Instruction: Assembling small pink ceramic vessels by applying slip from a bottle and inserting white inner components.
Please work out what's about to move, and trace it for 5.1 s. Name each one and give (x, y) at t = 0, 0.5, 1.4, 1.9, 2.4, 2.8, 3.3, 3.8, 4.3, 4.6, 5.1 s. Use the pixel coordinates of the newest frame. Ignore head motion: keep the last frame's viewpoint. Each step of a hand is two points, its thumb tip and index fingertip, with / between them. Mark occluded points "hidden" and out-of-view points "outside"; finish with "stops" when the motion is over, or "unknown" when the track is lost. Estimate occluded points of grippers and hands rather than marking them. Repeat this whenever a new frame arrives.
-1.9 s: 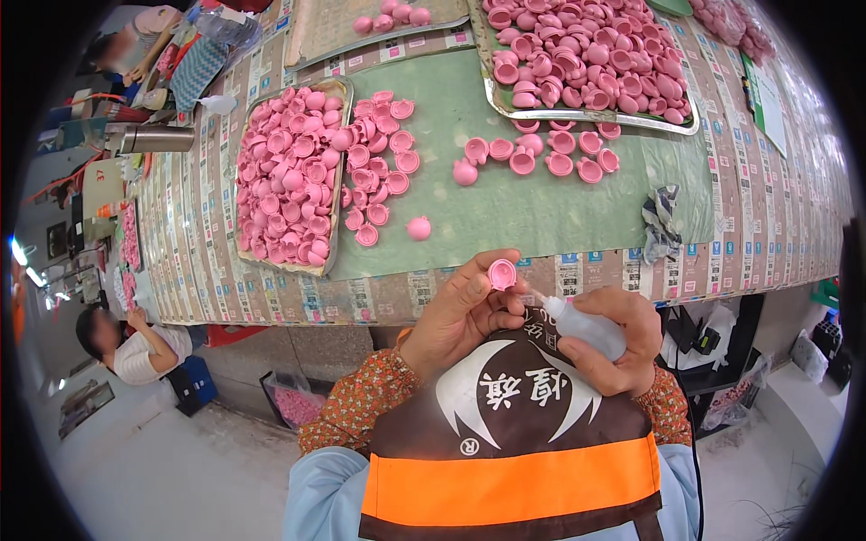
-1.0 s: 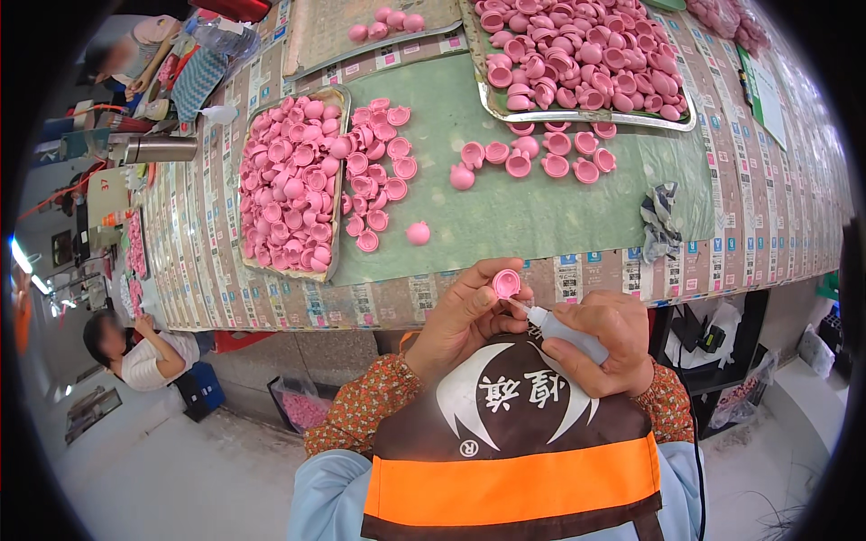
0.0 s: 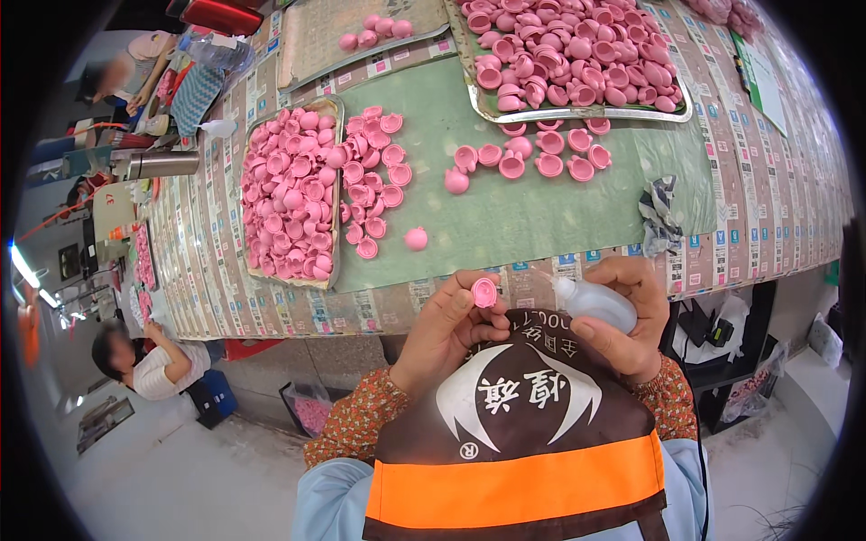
translucent squeeze bottle: (598, 304) (597, 305) (605, 313) (589, 317) (581, 320) (579, 320) (588, 323) (584, 326) (649, 252) (712, 201) (720, 194)
pink half shell: (484, 292) (472, 282) (506, 271) (508, 275) (512, 282) (514, 284) (510, 282) (509, 284) (502, 280) stops
left hand: (462, 290)/(493, 281) (449, 283)/(479, 255) (474, 257)/(522, 259) (473, 258)/(522, 264) (481, 263)/(523, 272) (487, 268)/(524, 277) (480, 265)/(520, 274) (483, 269)/(519, 275) (473, 264)/(520, 267) (469, 266)/(514, 267) (469, 276)/(511, 264)
right hand: (577, 331)/(596, 273) (578, 339)/(595, 279) (586, 335)/(605, 282) (572, 335)/(585, 296) (561, 335)/(573, 300) (559, 334)/(571, 299) (570, 336)/(582, 303) (563, 347)/(574, 310) (642, 265)/(662, 217) (707, 200)/(720, 183) (714, 192)/(728, 184)

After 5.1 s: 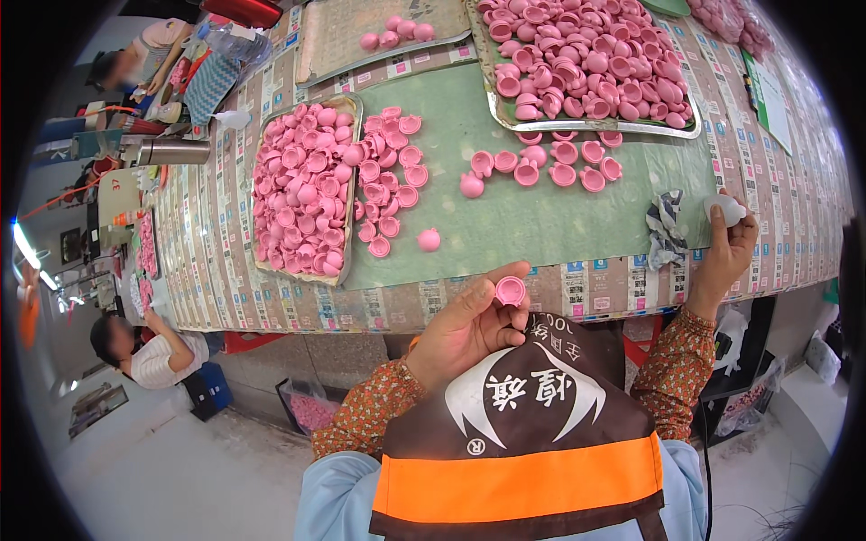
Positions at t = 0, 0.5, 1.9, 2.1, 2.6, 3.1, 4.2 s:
pink half shell: (510, 291) (505, 279) (519, 280) (524, 283) (530, 291) (530, 294) (532, 306)
pink half shell: (593, 179) (593, 179) (587, 229) (565, 265) (533, 295) (535, 298) (533, 306)
left hand: (480, 278)/(521, 269) (479, 272)/(513, 259) (496, 283)/(519, 256) (503, 289)/(522, 262) (518, 296)/(532, 272) (521, 302)/(532, 276) (521, 311)/(529, 289)
right hand: (719, 207)/(733, 200) (688, 227)/(706, 214) (594, 239)/(602, 220) (571, 280)/(579, 257) (544, 312)/(549, 283) (544, 315)/(551, 284) (536, 331)/(548, 299)

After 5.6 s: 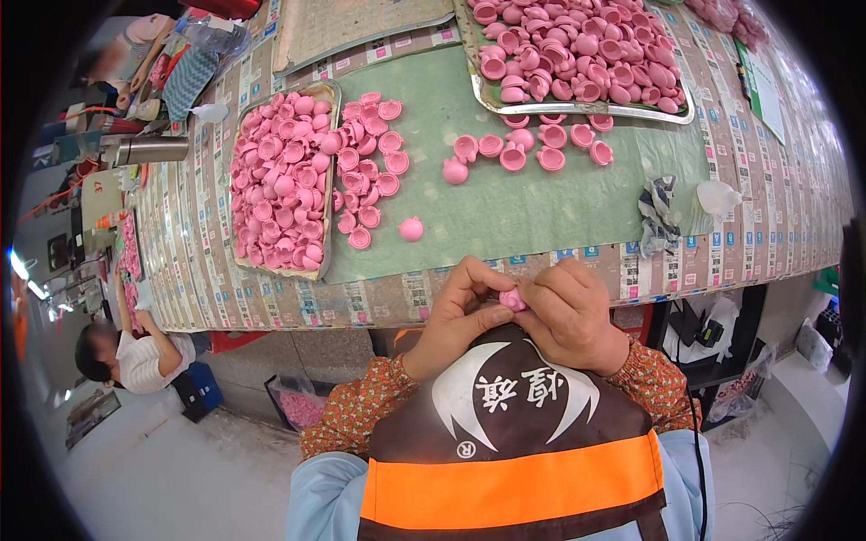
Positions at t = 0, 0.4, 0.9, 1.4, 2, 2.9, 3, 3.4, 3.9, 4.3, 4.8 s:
pink half shell: (510, 299) (511, 299) (512, 303) (513, 304) (514, 303) (514, 301) (514, 301) (507, 280) (504, 282) (511, 291) (513, 300)
pink half shell: (514, 300) (515, 301) (515, 304) (515, 305) (517, 304) (517, 303) (517, 303) (511, 280) (508, 282) (513, 291) (516, 301)
left hand: (509, 313)/(504, 286) (511, 312)/(504, 281) (512, 318)/(502, 290) (513, 315)/(500, 291) (512, 316)/(499, 291) (513, 315)/(499, 292) (514, 313)/(499, 291) (504, 293)/(498, 259) (502, 294)/(499, 265) (508, 306)/(504, 279) (510, 316)/(506, 289)
right hand: (523, 312)/(523, 292) (519, 312)/(521, 279) (526, 313)/(521, 296) (525, 316)/(521, 291) (525, 312)/(522, 292) (524, 312)/(522, 285) (524, 312)/(522, 285) (520, 293)/(515, 260) (518, 297)/(517, 264) (522, 305)/(524, 285) (527, 314)/(530, 305)

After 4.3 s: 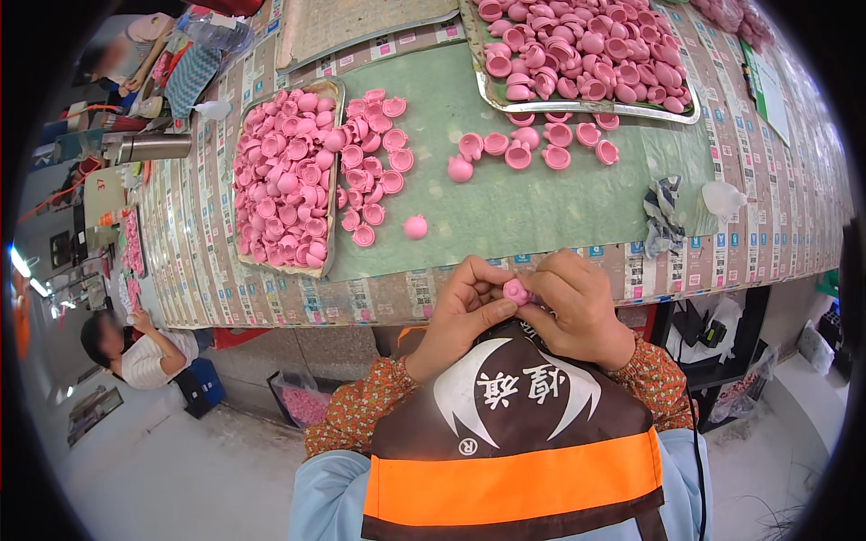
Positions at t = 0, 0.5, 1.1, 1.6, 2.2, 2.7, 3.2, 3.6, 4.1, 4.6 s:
pink half shell: (514, 291) (517, 300) (514, 294) (512, 289) (510, 283) (510, 284) (512, 294) (511, 272) (354, 33) (370, 23)
pink half shell: (517, 291) (519, 301) (518, 295) (515, 291) (513, 284) (514, 286) (515, 295) (514, 273) (357, 33) (370, 23)
left hand: (512, 306)/(507, 279) (514, 316)/(509, 289) (509, 305)/(509, 274) (507, 301)/(510, 274) (496, 280)/(507, 266) (504, 298)/(499, 270) (507, 309)/(499, 285) (512, 286)/(506, 256) (360, 32)/(348, 27) (368, 56)/(366, 43)
right hand: (525, 305)/(527, 285) (530, 314)/(533, 305) (519, 308)/(522, 281) (515, 307)/(524, 279) (513, 302)/(522, 271) (520, 301)/(521, 267) (522, 308)/(522, 283) (522, 287)/(522, 257) (719, 243)/(740, 228) (716, 207)/(740, 194)

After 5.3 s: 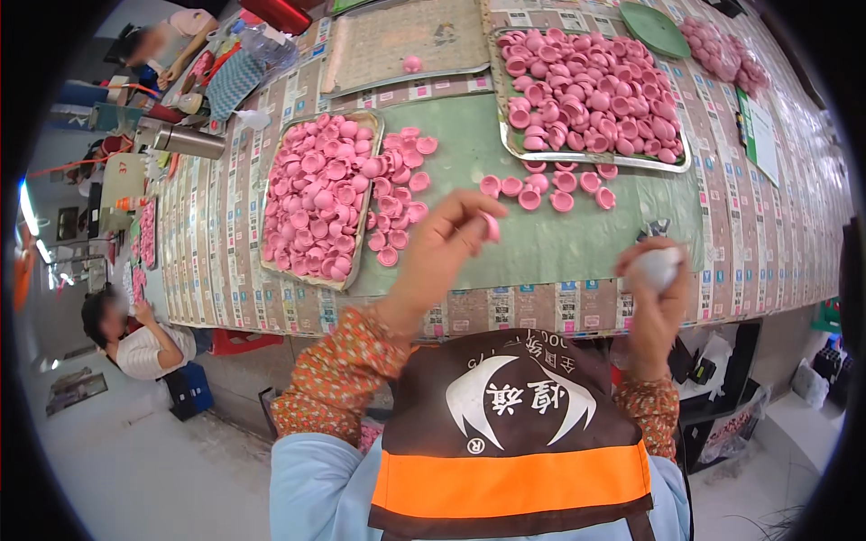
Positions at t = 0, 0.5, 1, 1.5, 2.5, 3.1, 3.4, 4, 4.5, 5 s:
translucent squeeze bottle: (655, 269) (580, 289) (584, 301) (588, 340) (577, 346) (594, 322) (599, 321) (603, 328) (592, 333) (586, 335)
pink half shell: (490, 227) (543, 301) (523, 294) (515, 295) (521, 304) (506, 303) (496, 288) (508, 273) (523, 289) (527, 297)
left hand: (484, 221)/(493, 208) (530, 303)/(548, 286) (514, 298)/(525, 281) (506, 305)/(522, 274) (513, 312)/(527, 285) (499, 310)/(513, 288) (490, 302)/(500, 264) (492, 277)/(519, 252) (504, 286)/(538, 277) (512, 292)/(541, 285)
right hand: (635, 271)/(649, 244) (549, 297)/(568, 268) (567, 311)/(583, 278) (567, 355)/(586, 317) (554, 361)/(571, 331) (569, 348)/(591, 299) (575, 342)/(598, 293) (582, 358)/(602, 300) (571, 351)/(588, 311) (564, 354)/(578, 317)

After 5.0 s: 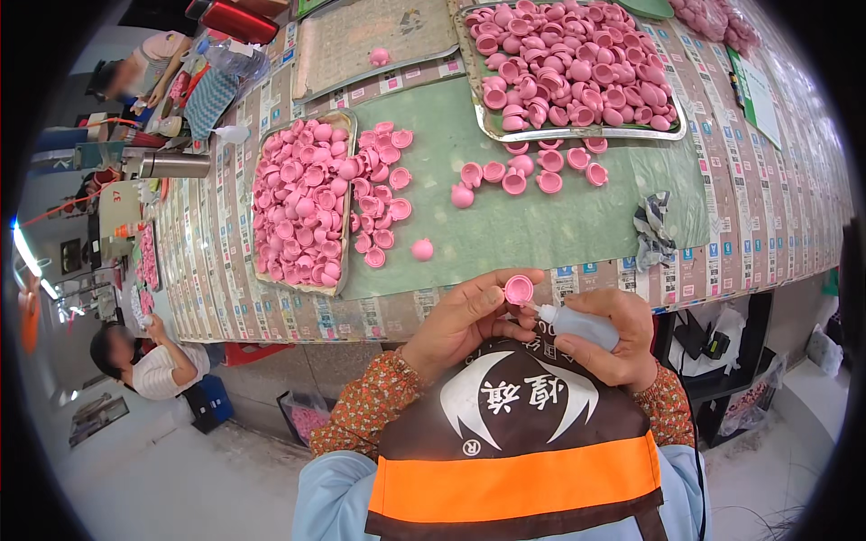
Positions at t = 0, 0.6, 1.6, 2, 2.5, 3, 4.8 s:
translucent squeeze bottle: (582, 327) (594, 329) (600, 329) (590, 327) (585, 326) (708, 199) (686, 184)
pink half shell: (597, 174) (597, 174) (597, 174) (597, 174) (597, 174) (597, 174) (574, 229)
left hand: (500, 287)/(534, 274) (497, 284)/(529, 274) (496, 286)/(529, 281) (491, 283)/(530, 285) (495, 286)/(532, 286) (494, 294)/(520, 267) (502, 301)/(510, 264)
right hand: (561, 347)/(573, 308) (571, 344)/(585, 307) (576, 355)/(589, 313) (570, 346)/(583, 304) (564, 350)/(575, 309) (697, 195)/(711, 180) (584, 239)/(589, 223)

